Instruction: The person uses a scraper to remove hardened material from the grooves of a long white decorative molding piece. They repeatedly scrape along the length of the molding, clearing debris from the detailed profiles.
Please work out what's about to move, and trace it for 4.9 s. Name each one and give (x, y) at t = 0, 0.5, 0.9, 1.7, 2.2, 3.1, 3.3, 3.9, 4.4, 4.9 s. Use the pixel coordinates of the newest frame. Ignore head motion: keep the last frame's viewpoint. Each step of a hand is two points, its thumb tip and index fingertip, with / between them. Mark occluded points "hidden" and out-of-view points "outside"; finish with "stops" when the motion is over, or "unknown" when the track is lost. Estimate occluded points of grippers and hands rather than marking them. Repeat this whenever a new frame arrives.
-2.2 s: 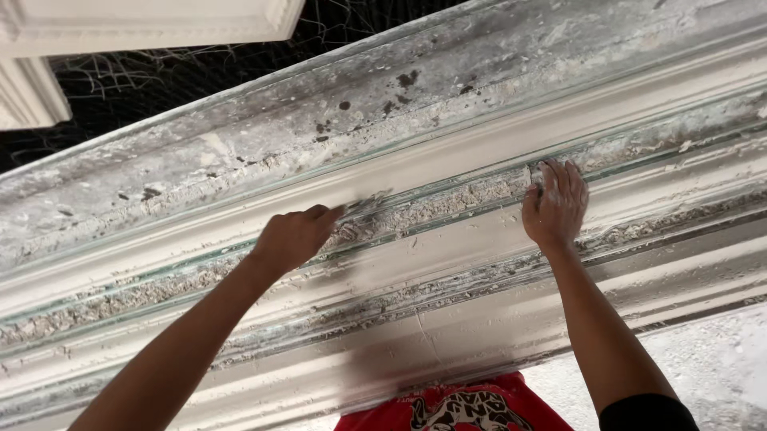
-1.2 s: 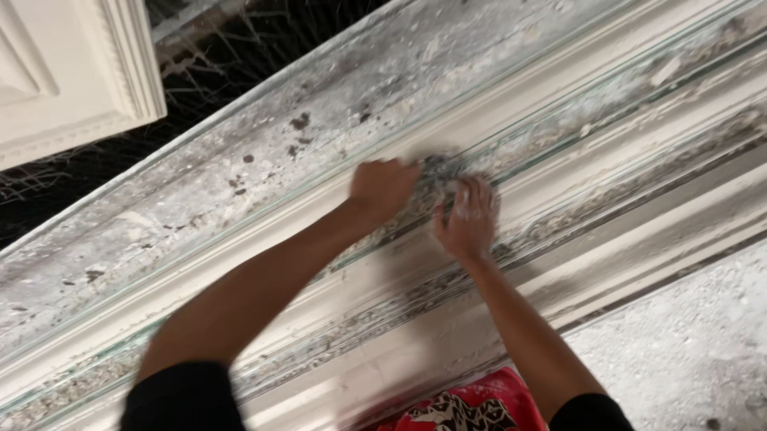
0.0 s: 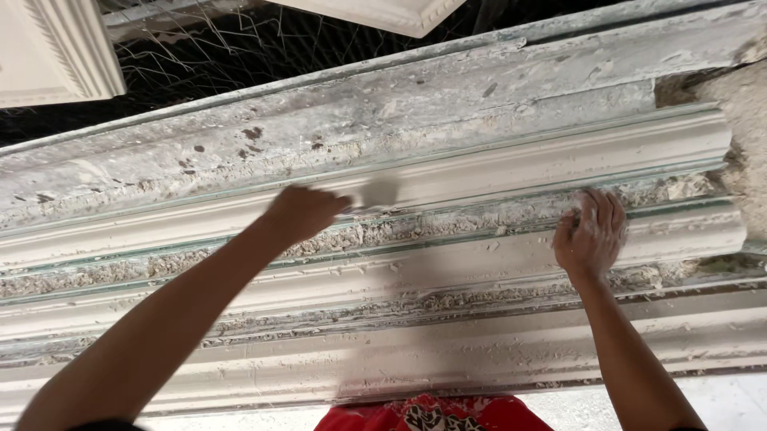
metal scraper with purple handle: (358, 208) (351, 233) (392, 222) (395, 225) (396, 219) (404, 202) (402, 208) (434, 201) (483, 194) (464, 200)
left hand: (337, 215)/(340, 208) (319, 244)/(337, 228) (389, 252)/(392, 233) (368, 246)/(376, 225) (380, 238)/(388, 215) (377, 216)/(384, 204) (383, 220)/(388, 206) (417, 203)/(415, 197) (456, 194)/(454, 196) (441, 207)/(447, 199)
right hand: (570, 212)/(583, 197) (567, 211)/(581, 196) (571, 210)/(586, 190) (569, 214)/(581, 194) (571, 214)/(579, 193) (571, 220)/(577, 199) (570, 219)/(574, 200) (603, 213)/(615, 194) (612, 213)/(623, 194) (621, 214)/(631, 192)

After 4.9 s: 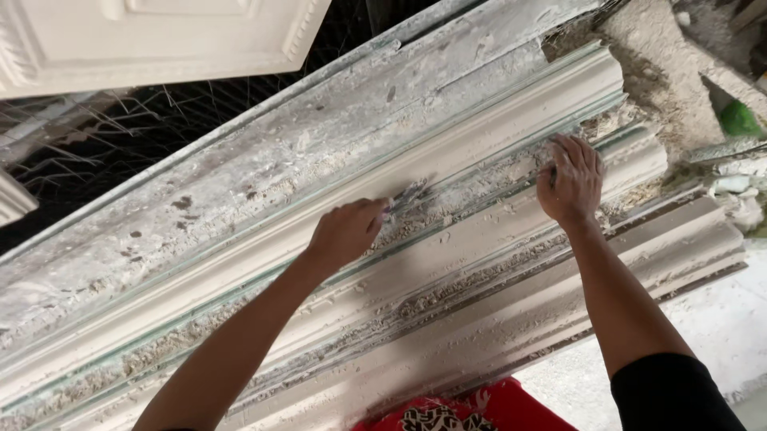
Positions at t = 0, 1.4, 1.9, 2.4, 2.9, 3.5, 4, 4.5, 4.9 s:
metal scraper with purple handle: (400, 200) (428, 189) (428, 187) (429, 186) (454, 168) (416, 197) (570, 124) (540, 100) (511, 141)
left hand: (380, 214)/(385, 204) (406, 207)/(406, 198) (401, 211)/(406, 196) (414, 200)/(420, 186) (443, 183)/(437, 178) (405, 210)/(418, 189) (550, 137)/(548, 130) (533, 117)/(534, 98) (478, 158)/(496, 136)
right hand: (551, 166)/(553, 143) (547, 170)/(548, 147) (544, 170)/(547, 146) (543, 167)/(547, 144) (529, 170)/(546, 145) (518, 172)/(524, 160) (514, 174)/(520, 156) (521, 167)/(521, 151) (534, 169)/(531, 152)

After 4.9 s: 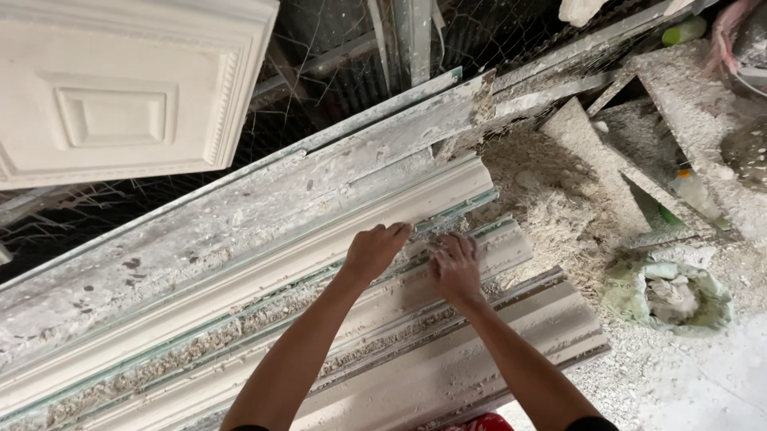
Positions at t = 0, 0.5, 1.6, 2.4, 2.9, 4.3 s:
metal scraper with purple handle: (417, 230) (487, 210) outside outside outside outside
left hand: (390, 242)/(405, 225) (463, 220)/(465, 215) outside outside outside outside
right hand: (439, 254)/(436, 239) (494, 230)/(502, 221) (240, 413)/(241, 404) outside outside outside

